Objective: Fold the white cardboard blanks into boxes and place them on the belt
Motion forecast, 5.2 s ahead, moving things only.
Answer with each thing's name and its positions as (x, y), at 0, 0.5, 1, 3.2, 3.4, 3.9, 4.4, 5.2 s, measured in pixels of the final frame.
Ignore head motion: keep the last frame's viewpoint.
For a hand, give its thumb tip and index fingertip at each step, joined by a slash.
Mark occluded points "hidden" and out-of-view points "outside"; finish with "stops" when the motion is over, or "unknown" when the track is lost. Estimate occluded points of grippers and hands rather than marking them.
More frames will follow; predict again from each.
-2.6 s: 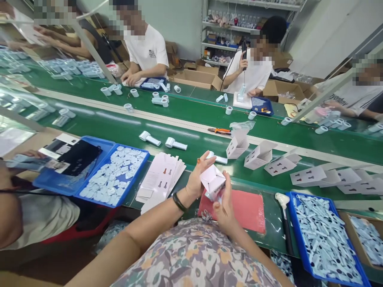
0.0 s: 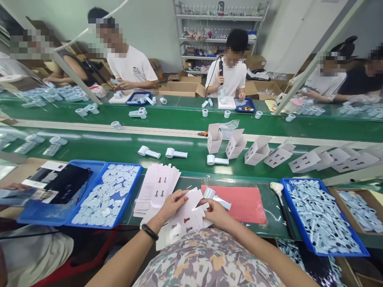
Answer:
white cardboard box: (183, 221) (188, 202) (204, 189) (217, 176) (212, 174) (206, 160) (208, 138) (211, 138)
light blue handheld fan: (217, 160) (217, 160) (217, 160) (217, 160) (217, 160) (217, 160) (217, 160) (235, 157)
left hand: (188, 196)/(191, 191) (196, 205)/(189, 178) (210, 203)/(197, 174) (201, 170)/(205, 157) (205, 176)/(205, 159) (191, 161)/(188, 156) (186, 160)/(187, 160) (225, 164)/(227, 159)
right hand: (198, 215)/(196, 206) (215, 182)/(211, 179) (213, 190)/(215, 172) (221, 177)/(220, 158) (222, 173)/(222, 156) (208, 173)/(206, 171) (201, 145)/(214, 140) (262, 199)/(258, 197)

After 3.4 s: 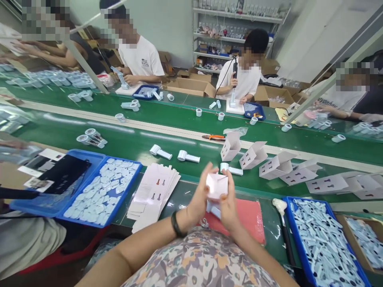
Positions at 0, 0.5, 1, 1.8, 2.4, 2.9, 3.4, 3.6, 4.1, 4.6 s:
white cardboard box: (217, 186) (211, 168) (215, 142) (220, 142) stops
light blue handheld fan: (231, 169) (231, 169) (231, 169) (249, 164) (262, 175) (274, 205) (264, 206) (263, 206) (265, 211) (266, 213)
small light blue plastic cover: hidden hidden hidden hidden hidden (280, 210) (256, 210) (256, 209) (256, 214) (257, 215)
left hand: (211, 191)/(210, 168) (195, 168)/(192, 162) (189, 164)/(190, 163) (229, 172)/(232, 166) (238, 177)/(236, 172) (250, 210)/(251, 204) (254, 209)/(254, 209) (254, 210)/(254, 210) (253, 218)/(255, 213) (252, 215)/(255, 210)
right hand: (229, 188)/(229, 167) (212, 185)/(210, 180) (206, 149)/(220, 145) (265, 216)/(261, 212) (308, 208)/(307, 206) (288, 211)/(281, 210) (258, 208)/(258, 211) (258, 209)/(256, 208) (257, 219)/(252, 209) (256, 216)/(252, 208)

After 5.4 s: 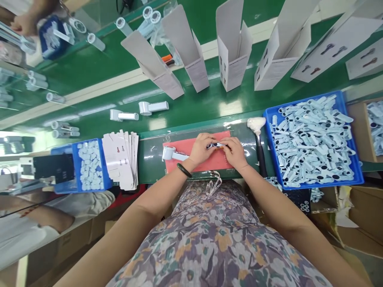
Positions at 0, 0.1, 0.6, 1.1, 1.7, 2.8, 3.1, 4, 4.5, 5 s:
light blue handheld fan: (212, 145) (213, 145) (218, 150) (217, 151) (164, 133) (153, 81) stops
light blue handheld fan: (154, 107) (154, 107) (154, 107) (154, 107) (154, 107) (164, 104) (164, 104) (210, 147) (204, 149) (207, 153)
small light blue plastic cover: (217, 145) (218, 145) (223, 150) (220, 152) (183, 140) hidden hidden hidden hidden hidden
small light blue plastic cover: hidden hidden hidden hidden hidden hidden (310, 134) (223, 144) (210, 148) (212, 153)
left hand: (217, 145)/(218, 143) (217, 145)/(217, 143) (217, 153)/(220, 148) (215, 151)/(220, 147) (168, 133)/(175, 131) (156, 98)/(155, 95) (163, 104)/(160, 102) (208, 149)/(210, 143) (210, 148)/(210, 147) (209, 155)/(211, 153)
right hand: (223, 145)/(218, 144) (223, 145)/(218, 145) (223, 152)/(218, 145) (222, 152)/(217, 145) (212, 148)/(210, 141) (272, 118)/(276, 118) (303, 132)/(306, 129) (224, 146)/(217, 136) (216, 150)/(212, 146) (215, 155)/(211, 148)

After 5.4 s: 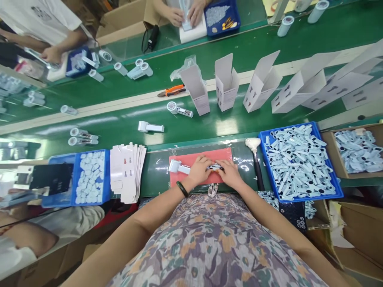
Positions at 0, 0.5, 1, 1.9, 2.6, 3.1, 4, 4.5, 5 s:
light blue handheld fan: (212, 167) (195, 149) (177, 119) stops
light blue handheld fan: (151, 128) (151, 128) (158, 124) (215, 157) (215, 163) (211, 164) (211, 169) (207, 163) (166, 123)
small light blue plastic cover: (216, 167) (200, 153) hidden hidden hidden hidden hidden hidden hidden
small light blue plastic cover: hidden hidden hidden (265, 163) (236, 161) (216, 165) (216, 169) (211, 165) hidden
left hand: (210, 167)/(214, 164) (189, 149)/(194, 148) (162, 122)/(161, 113) (210, 160)/(211, 156) (210, 164)/(213, 161) (214, 167)/(215, 162) (212, 170)/(215, 167) (198, 163)/(204, 160) (166, 123)/(169, 119)
right hand: (217, 168)/(214, 160) (228, 165)/(226, 158) (289, 166)/(288, 161) (266, 163)/(259, 161) (237, 165)/(236, 159) (220, 168)/(215, 164) (218, 170)/(214, 163) (226, 169)/(223, 161) (271, 172)/(274, 171)

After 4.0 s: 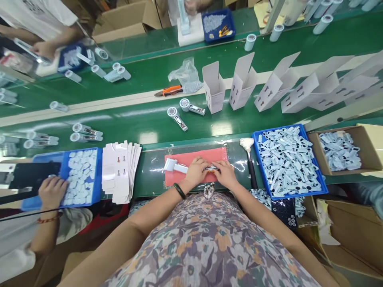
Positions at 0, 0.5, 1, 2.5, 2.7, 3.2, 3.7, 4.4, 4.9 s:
light blue handheld fan: (207, 168) (202, 163) (163, 123) (173, 118) stops
light blue handheld fan: (175, 166) (175, 166) (175, 166) (207, 165) (207, 164) stops
small light blue plastic cover: hidden hidden (266, 172) (215, 163) (214, 164) (213, 163) (215, 164) (211, 165) (206, 162)
left hand: (208, 169)/(211, 166) (194, 162)/(200, 159) (162, 123)/(166, 119) (213, 165)/(212, 163) (212, 165)/(213, 163) (210, 165)/(213, 163) (211, 165)/(213, 163) (211, 164)/(212, 163) (210, 164)/(209, 161)
right hand: (214, 170)/(210, 163) (221, 168)/(219, 161) (264, 171)/(267, 169) (217, 165)/(214, 164) (217, 164)/(215, 163) (216, 164)/(213, 165) (218, 161)/(215, 164) (215, 165)/(213, 166) (212, 163)/(211, 164)

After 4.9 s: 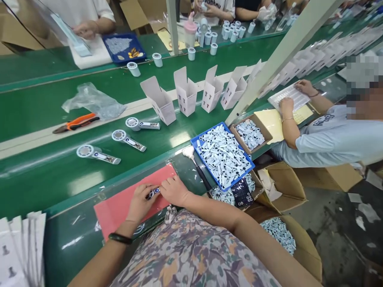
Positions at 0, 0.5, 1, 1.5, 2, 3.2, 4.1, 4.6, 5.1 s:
light blue handheld fan: (152, 193) (155, 191) (156, 191) (158, 190) (164, 186) (170, 187) (167, 192) (170, 196) (169, 195)
small light blue plastic cover: hidden hidden hidden hidden hidden (174, 182) (165, 192) (167, 195) (167, 195)
left hand: (159, 191)/(159, 188) (160, 189)/(160, 187) (161, 191)/(161, 188) (162, 192)/(161, 189) (161, 191)/(161, 188) (162, 195)/(162, 186) (163, 193)/(164, 191) (162, 201)/(167, 195) (162, 198)/(167, 192)
right hand: (162, 190)/(163, 191) (163, 186)/(164, 187) (163, 189)/(164, 190) (163, 184)/(162, 184) (244, 141)/(245, 135) (179, 178)/(172, 175) (170, 187)/(167, 185) (172, 197)/(164, 192) (170, 197)/(164, 190)

